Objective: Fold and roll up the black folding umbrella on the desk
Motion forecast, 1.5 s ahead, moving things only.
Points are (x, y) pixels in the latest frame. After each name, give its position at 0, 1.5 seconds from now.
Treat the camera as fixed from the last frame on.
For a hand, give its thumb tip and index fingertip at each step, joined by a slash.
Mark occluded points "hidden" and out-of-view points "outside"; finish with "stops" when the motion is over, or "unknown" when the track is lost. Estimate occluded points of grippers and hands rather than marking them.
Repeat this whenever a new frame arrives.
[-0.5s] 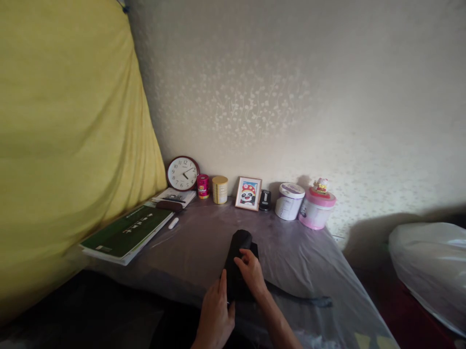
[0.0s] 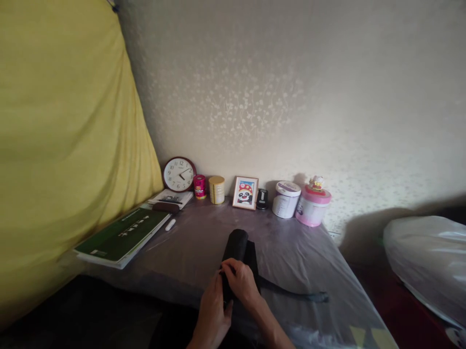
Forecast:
right hand: (226, 263)/(219, 267) (237, 240)/(247, 230)

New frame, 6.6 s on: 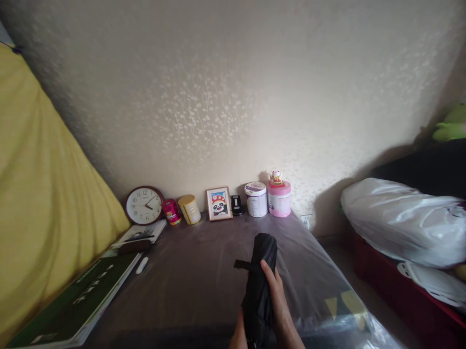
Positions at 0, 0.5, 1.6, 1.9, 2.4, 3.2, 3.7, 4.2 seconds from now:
black folding umbrella: (259, 289) (254, 286) (241, 281) (242, 281) (239, 286) (239, 285) (237, 286) (225, 284)
left hand: (267, 338)/(252, 290) (253, 325)/(239, 282) (231, 322)/(237, 286) (232, 326)/(237, 289) (231, 341)/(229, 291) outside/(226, 294) (220, 344)/(223, 294) (201, 318)/(201, 286)
right hand: (263, 262)/(260, 258) (257, 266)/(257, 263) (245, 286)/(245, 293) (235, 277)/(234, 282) (234, 270)/(233, 271) (235, 278)/(229, 272) (251, 274)/(249, 268) (264, 274)/(264, 270)

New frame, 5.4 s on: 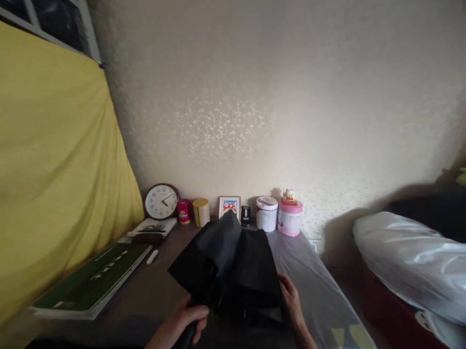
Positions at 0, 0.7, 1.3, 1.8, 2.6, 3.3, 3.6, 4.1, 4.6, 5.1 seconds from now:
black folding umbrella: (226, 269) (239, 284) (256, 295) (256, 294) (253, 296) (255, 298) (256, 297) (258, 297) (255, 295) (253, 298)
left hand: (210, 307)/(205, 309) (230, 329)/(232, 303) (232, 336)/(233, 288) outside/(237, 295) (239, 347)/(238, 306) (233, 328)/(245, 300) (232, 333)/(243, 299) outside/(242, 297) outside/(242, 299) (235, 345)/(236, 306)
right hand: (277, 280)/(272, 277) (261, 291)/(261, 299) (292, 278)/(289, 278) (258, 267)/(258, 264) (241, 273)/(235, 274) (243, 262)/(239, 267) (252, 254)/(249, 254) (290, 287)/(291, 287) (258, 273)/(258, 271) (241, 275)/(240, 273)

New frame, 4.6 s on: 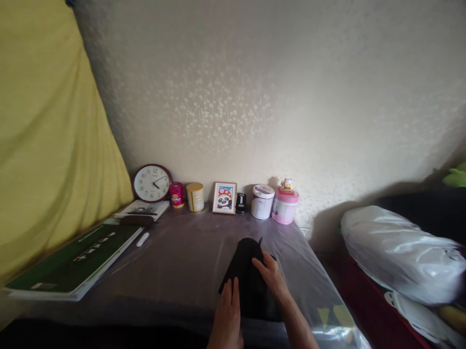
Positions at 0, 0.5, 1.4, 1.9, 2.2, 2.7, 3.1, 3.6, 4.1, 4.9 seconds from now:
black folding umbrella: (249, 279) (247, 281) (246, 271) (244, 269) (246, 272) (249, 278) (249, 278) (246, 278) (247, 278) (243, 281)
left hand: (230, 334)/(236, 282) (227, 323)/(230, 288) (234, 296)/(242, 277) (235, 293)/(241, 273) (237, 295)/(240, 273) (232, 332)/(236, 278) (233, 331)/(237, 278) (229, 318)/(229, 276) (228, 320)/(230, 277) (228, 322)/(228, 284)
right hand: (254, 259)/(253, 257) (236, 260)/(234, 258) (237, 257)/(231, 257) (254, 243)/(254, 238) unknown

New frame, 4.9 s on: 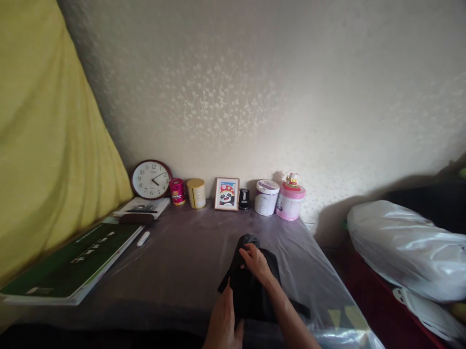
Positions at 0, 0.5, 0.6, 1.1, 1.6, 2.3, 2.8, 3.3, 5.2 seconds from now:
black folding umbrella: (249, 281) (249, 278) (248, 278) (247, 277) (250, 278) (249, 278) (246, 277) (242, 280) (242, 271)
left hand: (235, 324)/(233, 284) (239, 327)/(242, 279) (238, 328)/(242, 280) (238, 325)/(239, 276) (235, 317)/(234, 272) (233, 320)/(234, 274) (232, 323)/(234, 276) (228, 315)/(226, 287) (222, 301)/(227, 267)
right hand: (242, 250)/(241, 248) (236, 263)/(230, 265) (237, 265)/(230, 267) (245, 239)/(240, 239) (283, 254)/(278, 256) (269, 253)/(268, 261) (247, 242)/(246, 241) (235, 252)/(231, 258) (281, 260)/(274, 258)

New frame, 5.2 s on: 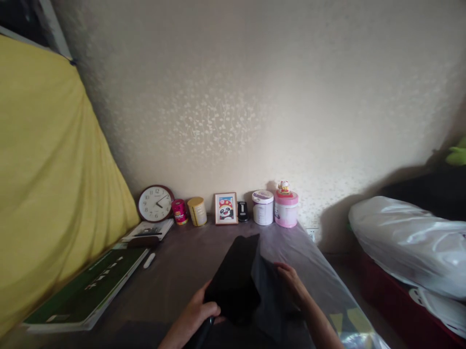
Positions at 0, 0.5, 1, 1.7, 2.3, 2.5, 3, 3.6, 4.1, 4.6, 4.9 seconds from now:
black folding umbrella: (239, 280) (249, 282) (254, 290) (253, 291) (251, 293) (248, 293) (251, 288) (254, 291) (252, 289) stops
left hand: (217, 309)/(223, 277) (232, 318)/(232, 277) (237, 338)/(234, 289) (237, 342)/(236, 291) (237, 344)/(236, 304) (233, 338)/(232, 306) (231, 322)/(241, 297) (231, 339)/(239, 295) (233, 343)/(237, 290) (234, 344)/(237, 295) (238, 344)/(238, 295)

